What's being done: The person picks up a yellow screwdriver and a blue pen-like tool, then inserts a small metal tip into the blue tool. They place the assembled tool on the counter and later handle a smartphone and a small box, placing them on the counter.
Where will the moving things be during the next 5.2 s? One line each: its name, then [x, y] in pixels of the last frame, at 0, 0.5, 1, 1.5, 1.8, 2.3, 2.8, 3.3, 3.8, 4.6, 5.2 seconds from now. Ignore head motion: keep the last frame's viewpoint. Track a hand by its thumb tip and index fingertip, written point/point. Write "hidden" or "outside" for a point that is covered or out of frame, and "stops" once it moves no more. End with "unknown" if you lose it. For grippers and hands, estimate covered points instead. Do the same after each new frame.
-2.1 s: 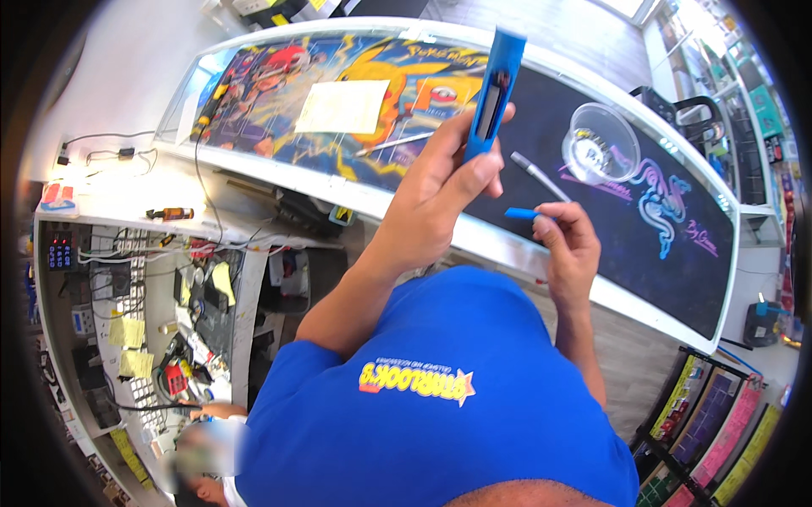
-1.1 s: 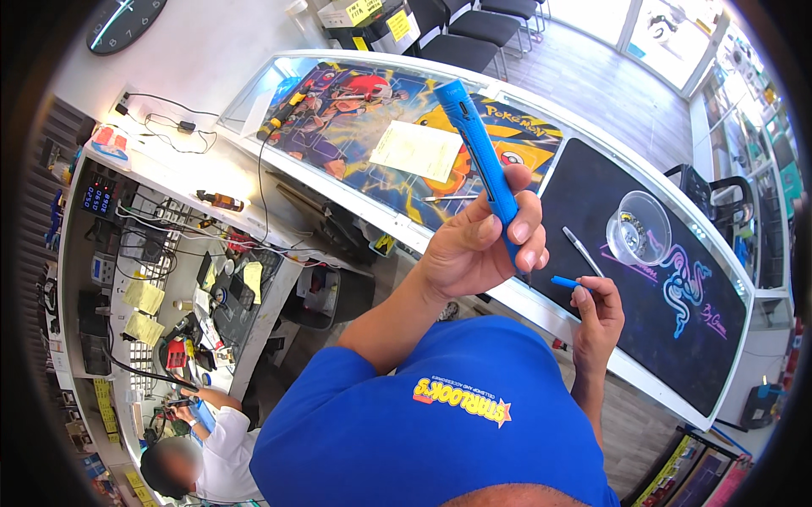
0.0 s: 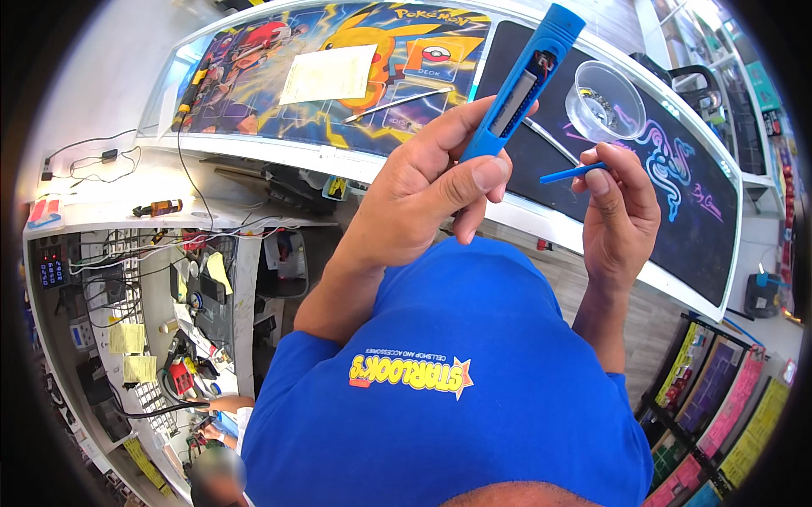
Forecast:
blue pen-like rotary tool: [510, 108] [516, 114] [502, 110] [511, 121] [511, 123] [516, 119] [523, 110] [538, 119] [434, 77] [310, 109] [228, 121]
small blue battery cover: [571, 172] [571, 170] [566, 149] [537, 117] [532, 119] [534, 117] [539, 108] [549, 117] hidden hidden hidden
left hand: [495, 164]/[507, 105] [499, 179]/[507, 106] [505, 149]/[510, 103] [506, 157]/[513, 124] [507, 155]/[516, 124] [517, 154]/[523, 115] [518, 138]/[523, 116] [523, 153]/[526, 129] [411, 53]/[464, 60] [259, 99]/[318, 109] [180, 125]/[224, 122]
right hand: [594, 182]/[599, 140] [595, 178]/[601, 143] [596, 148]/[600, 117] [564, 121]/[573, 82] [562, 118]/[565, 85] [569, 113]/[567, 78] [557, 112]/[593, 56] [581, 125]/[557, 65] [515, 123]/[514, 78] [514, 162]/[510, 143] [532, 160]/[530, 139]

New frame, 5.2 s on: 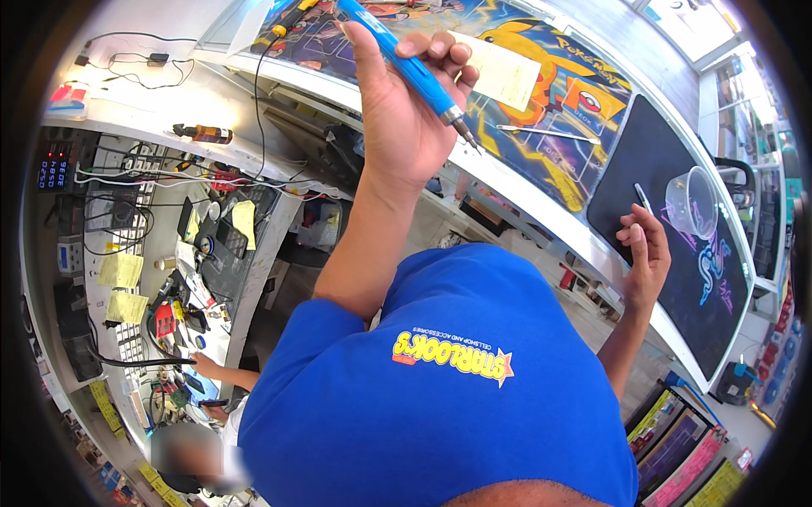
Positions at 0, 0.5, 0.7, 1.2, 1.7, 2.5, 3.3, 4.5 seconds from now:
blue pen-like rotary tool: [412, 68] [389, 64] [378, 60] [385, 56] [381, 52] [602, 148] [733, 295] [712, 314]
left hand: [336, 38]/[406, 66] [312, 12]/[371, 37] [302, 14]/[360, 38] [312, 12]/[369, 32] [307, 22]/[370, 30] [515, 144]/[624, 111] [712, 350]/[727, 282] [713, 338]/[702, 329]
right hand: [634, 228]/[634, 208] [635, 229]/[637, 212] [636, 229]/[638, 212] [639, 231]/[640, 213] [638, 228]/[638, 210] [674, 291]/[678, 273] [692, 332]/[695, 317] [749, 342]/[751, 342]

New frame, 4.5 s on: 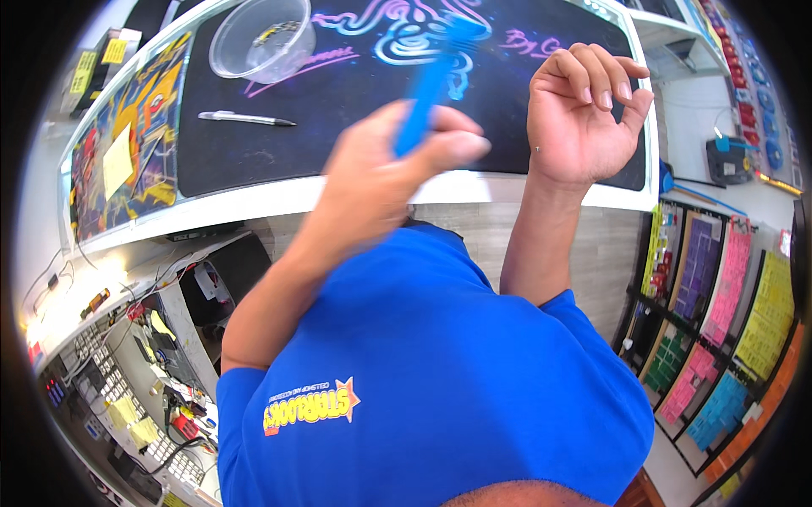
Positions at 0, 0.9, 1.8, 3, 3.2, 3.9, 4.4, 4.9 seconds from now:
blue pen-like rotary tool: [425, 104] [157, 89] [153, 306] [166, 380] [153, 366] [185, 379] [195, 385] [183, 362]
left hand: [466, 139]/[454, 138] [194, 72]/[201, 65] [180, 362]/[165, 337] [197, 392]/[198, 383] [178, 380]/[182, 373] [200, 398]/[202, 393] [222, 413]/[222, 404] [225, 404]/[222, 394]
right hand: [652, 87]/[648, 80] [636, 81]/[603, 72] [172, 317]/[158, 304] [171, 390]/[177, 386] [157, 373]/[163, 372] [186, 381]/[191, 378] [203, 391]/[205, 385] [194, 374]/[191, 363]

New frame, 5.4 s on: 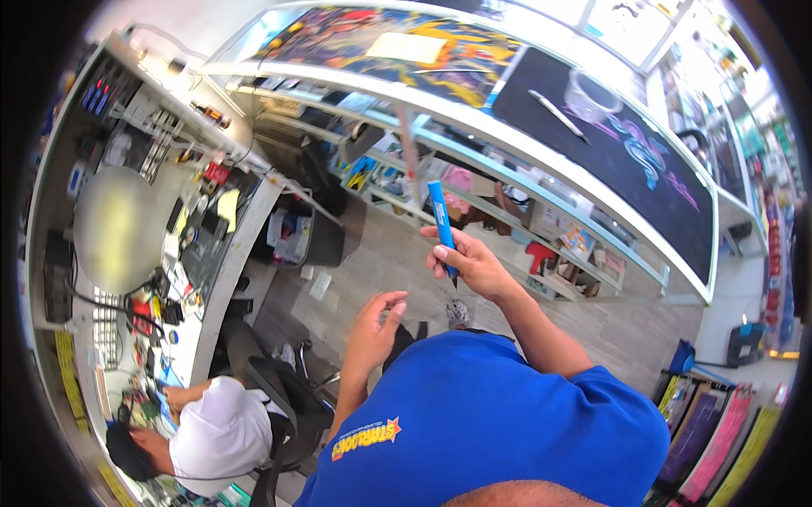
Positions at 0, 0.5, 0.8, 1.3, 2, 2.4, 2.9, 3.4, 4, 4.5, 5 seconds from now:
blue pen-like rotary tool: [444, 229] [635, 251] [618, 272] [500, 231] [413, 188] [662, 258] [690, 334] [696, 380] [699, 417] [704, 424] [709, 410]
left hand: [402, 307]/[404, 296] [515, 293]/[516, 282] [537, 294]/[539, 283] [500, 248]/[510, 236] [413, 202]/[428, 191] [425, 208]/[439, 201] [540, 256]/[546, 254] [592, 289]/[593, 287] [612, 307]/[608, 304] [623, 304]/[616, 301] [618, 294]/[611, 294]
right hand: [437, 249]/[424, 234] [626, 264]/[611, 241] [610, 284]/[599, 258] [485, 259]/[480, 242] [411, 214]/[416, 204] [659, 265]/[652, 243] [692, 343]/[693, 322] [697, 395]/[707, 363] [696, 432]/[713, 400] [694, 443]/[718, 403] [703, 426]/[721, 392]

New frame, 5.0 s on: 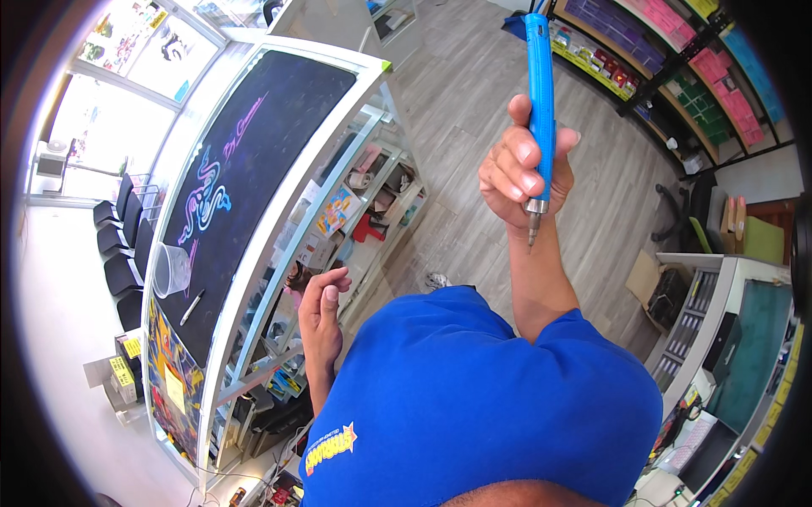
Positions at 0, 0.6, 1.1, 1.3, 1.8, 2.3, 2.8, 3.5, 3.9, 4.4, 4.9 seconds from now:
blue pen-like rotary tool: [542, 122] [516, 127] [448, 112] [416, 136] [415, 150] [411, 157] [407, 160] [375, 173] [369, 173] [352, 171] [351, 166]
left hand: [332, 285]/[343, 273] [329, 286]/[340, 274] [330, 290]/[342, 277] [334, 292]/[345, 279] [341, 294]/[350, 280] [342, 293]/[351, 279] [340, 294]/[348, 280] [398, 287]/[400, 268] [394, 279]/[396, 264] [376, 281]/[377, 269] [351, 285]/[363, 266]
right hand: [575, 134]/[505, 90] [544, 132]/[496, 107] [478, 130]/[409, 104] [440, 162]/[382, 127] [435, 177]/[373, 140] [435, 179]/[368, 150] [435, 176]/[377, 157] [398, 177]/[344, 148] [393, 177]/[339, 153] [381, 169]/[319, 155] [386, 172]/[324, 157]

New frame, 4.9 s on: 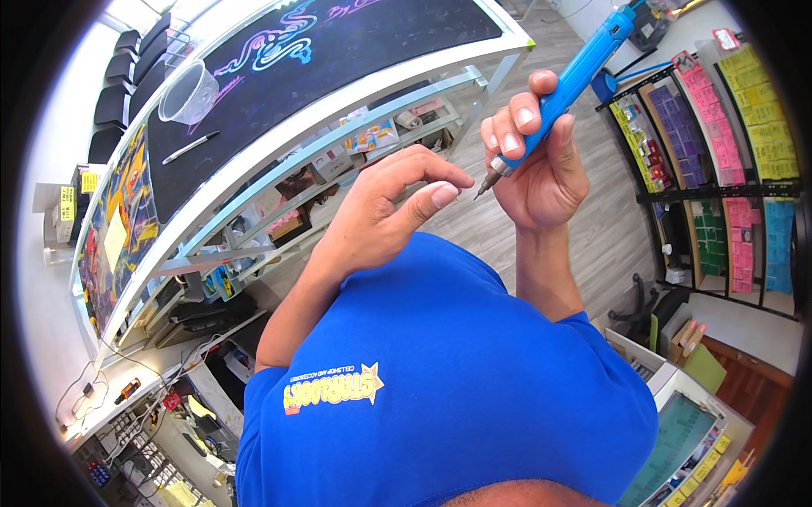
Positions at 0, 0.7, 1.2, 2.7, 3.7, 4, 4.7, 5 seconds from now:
blue pen-like rotary tool: [558, 99] [526, 91] [392, 53] [116, 138] [239, 14] outside outside [294, 21]
left hand: [456, 196]/[463, 186] [445, 196]/[449, 187] [253, 179]/[278, 174] [144, 208]/[159, 198] [140, 206]/[153, 195] [199, 133]/[214, 127] [300, 79]/[306, 75] [263, 58]/[252, 43]
right hand: [581, 124]/[540, 74] [551, 112]/[508, 69] [426, 65]/[363, 26] [135, 181]/[112, 114] [244, 38]/[218, 13] outside outside [295, 39]/[266, 57]

